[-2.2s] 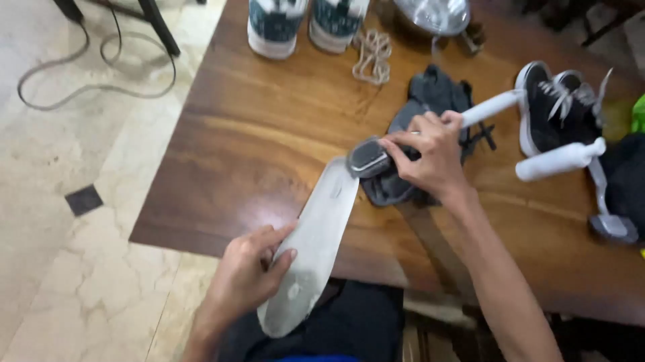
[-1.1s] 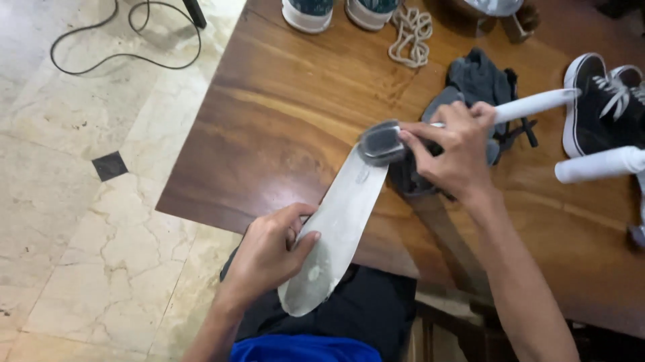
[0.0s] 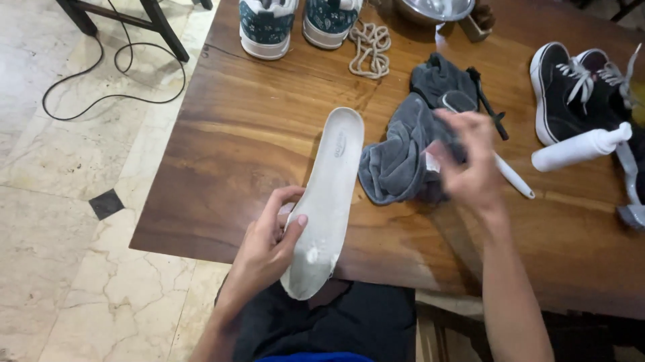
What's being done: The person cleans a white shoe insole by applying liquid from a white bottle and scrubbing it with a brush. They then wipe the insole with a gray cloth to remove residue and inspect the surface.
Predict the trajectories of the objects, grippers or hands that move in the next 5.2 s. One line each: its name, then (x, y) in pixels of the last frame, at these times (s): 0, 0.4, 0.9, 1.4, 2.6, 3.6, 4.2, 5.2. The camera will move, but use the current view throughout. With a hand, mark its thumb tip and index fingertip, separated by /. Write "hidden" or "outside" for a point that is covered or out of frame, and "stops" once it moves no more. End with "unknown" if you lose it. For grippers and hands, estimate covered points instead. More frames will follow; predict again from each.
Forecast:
white shoe insole: (326, 203) (325, 206) (324, 201) (295, 191) (295, 220) (292, 217) (301, 212) (315, 216)
gray cloth: (403, 156) (403, 167) (375, 131) (391, 115) (382, 115) (348, 121) (387, 93) (386, 109)
left hand: (302, 217)/(307, 198) (304, 225)/(307, 190) (302, 221)/(303, 188) (278, 232)/(267, 193) (271, 207)/(241, 174) (248, 178)/(281, 145) (268, 197)/(314, 176) (308, 247)/(305, 202)
right hand: (431, 145)/(437, 113) (379, 182)/(391, 156) (337, 146)/(334, 121) (352, 95)/(364, 74) (345, 150)/(339, 122) (315, 203)/(292, 156) (356, 128)/(353, 97) (570, 108)/(571, 122)

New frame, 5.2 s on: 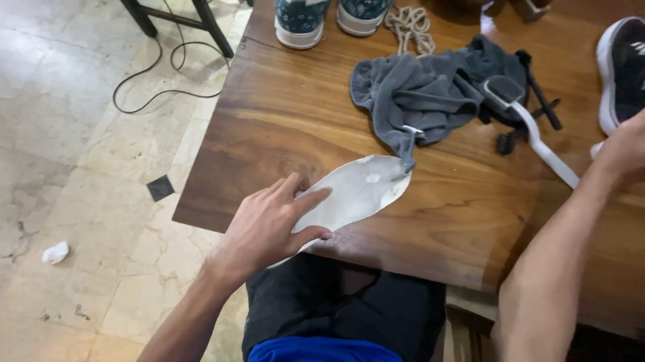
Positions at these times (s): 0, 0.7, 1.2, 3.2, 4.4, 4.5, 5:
white shoe insole: (338, 204) (397, 204) (361, 232) (344, 207) (352, 222) (344, 217) (368, 238)
white pump bottle: (598, 151) (598, 151) (598, 151) (598, 151) outside (640, 220) (491, 218)
left hand: (329, 233)/(328, 190) (365, 256)/(369, 212) (326, 233)/(383, 227) (333, 183)/(304, 154) (344, 195)/(345, 178) (346, 196)/(342, 173) (369, 216)/(362, 198)
right hand: (640, 97)/(641, 113) outside (625, 182)/outside outside (604, 225)/outside (602, 223)/outside (463, 206)/(512, 198)

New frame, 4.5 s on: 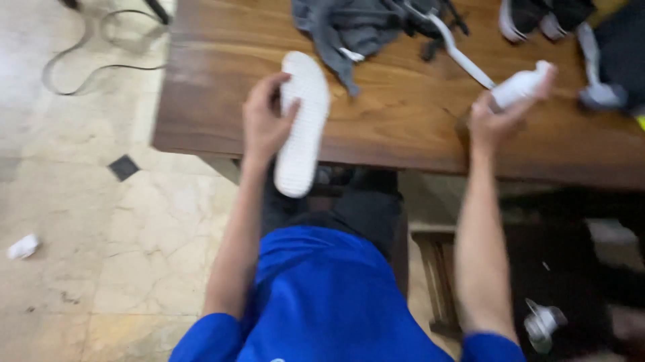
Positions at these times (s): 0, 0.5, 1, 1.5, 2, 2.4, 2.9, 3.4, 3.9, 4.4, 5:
white shoe insole: (303, 124) (322, 133) (309, 121) (305, 107) (297, 94) (275, 58) (265, 83) (260, 103) (296, 115) stops
white pump bottle: (518, 88) (414, 100) (386, 91) (386, 90) (408, 78) (454, 73) (477, 74) (476, 75) (478, 74) (475, 87) (472, 80)
left hand: (303, 105)/(296, 84) (323, 118)/(315, 104) (317, 110)/(310, 95) (324, 107)/(302, 81) (311, 112)/(295, 56) (288, 78)/(255, 15) (288, 114)/(248, 60) (220, 97)/(174, 73) (268, 122)/(245, 91) (335, 145)/(330, 116) (356, 135)/(354, 110)
right hand: (501, 104)/(560, 80) (396, 100)/(425, 78) (368, 91)/(393, 63) (367, 91)/(392, 62) (394, 82)/(428, 50) (439, 73)/(483, 51) (458, 67)/(511, 50) (459, 66)/(508, 51) (459, 67)/(507, 50) (459, 69)/(509, 53) (458, 73)/(507, 49)

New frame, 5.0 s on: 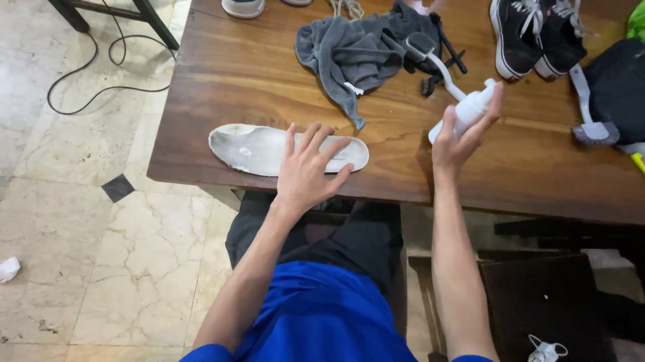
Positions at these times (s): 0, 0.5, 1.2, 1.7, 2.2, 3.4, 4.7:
white pump bottle: (465, 113) (428, 149) (429, 150) (428, 148) (428, 147) (429, 146) (380, 152)
right hand: (451, 106)/(499, 85) (413, 147)/(446, 122) (412, 147)/(442, 124) (409, 146)/(438, 122) (409, 144)/(439, 120) (408, 144)/(439, 121) (386, 161)/(364, 140)

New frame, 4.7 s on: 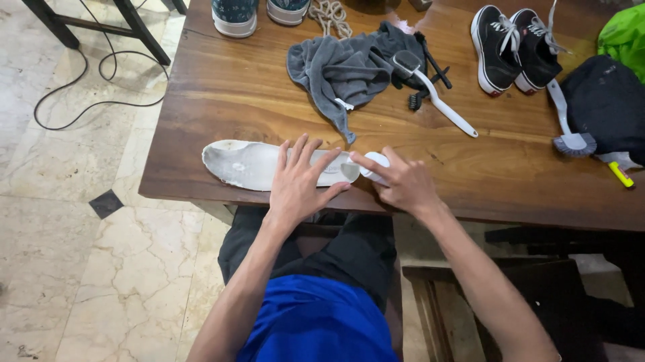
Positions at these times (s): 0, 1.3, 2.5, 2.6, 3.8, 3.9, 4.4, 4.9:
white shoe insole: (276, 166) (276, 166) (276, 166) (276, 166) (274, 169) (274, 171) (274, 169) (280, 183)
white-handled scrub brush: (433, 95) (433, 95) (433, 95) (433, 95) (421, 159) (419, 161) (419, 152) (417, 170)
white pump bottle: (372, 165) (374, 166) (496, 88) (492, 93) stops
left hand: (349, 185)/(338, 150) (348, 185)/(339, 151) (339, 185)/(334, 151) (339, 185)/(334, 150) (338, 187)/(332, 151) (338, 187)/(332, 151) (333, 191)/(325, 146) (320, 200)/(306, 157)
right hand: (379, 173)/(356, 153) (378, 180)/(355, 158) (476, 86)/(541, 81) (470, 89)/(519, 81) (411, 167)/(380, 162) (408, 166)/(376, 162) (407, 158)/(374, 153) (405, 175)/(373, 164)

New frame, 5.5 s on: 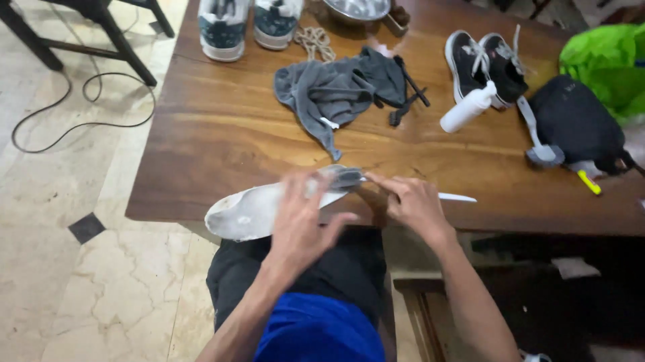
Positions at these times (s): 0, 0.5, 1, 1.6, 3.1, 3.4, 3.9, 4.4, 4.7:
white shoe insole: (280, 205) (284, 200) (281, 200) (289, 206) (295, 209) stops
white-handled scrub brush: (403, 189) (402, 182) (390, 197) (393, 197) (385, 194) (379, 195) (399, 183) (389, 193) (390, 191)
left hand: (359, 224)/(343, 192) (420, 275)/(395, 244) (307, 216)/(297, 174) (323, 213)/(304, 177) (325, 221)/(308, 181) stops
right hand: (390, 189)/(369, 180) (393, 185)/(368, 176) (385, 199)/(358, 190) (385, 198)/(363, 182) (353, 193)/(351, 192) (356, 188)/(349, 185) (373, 177)/(368, 167) (365, 184)/(356, 171) (366, 180)/(359, 168)

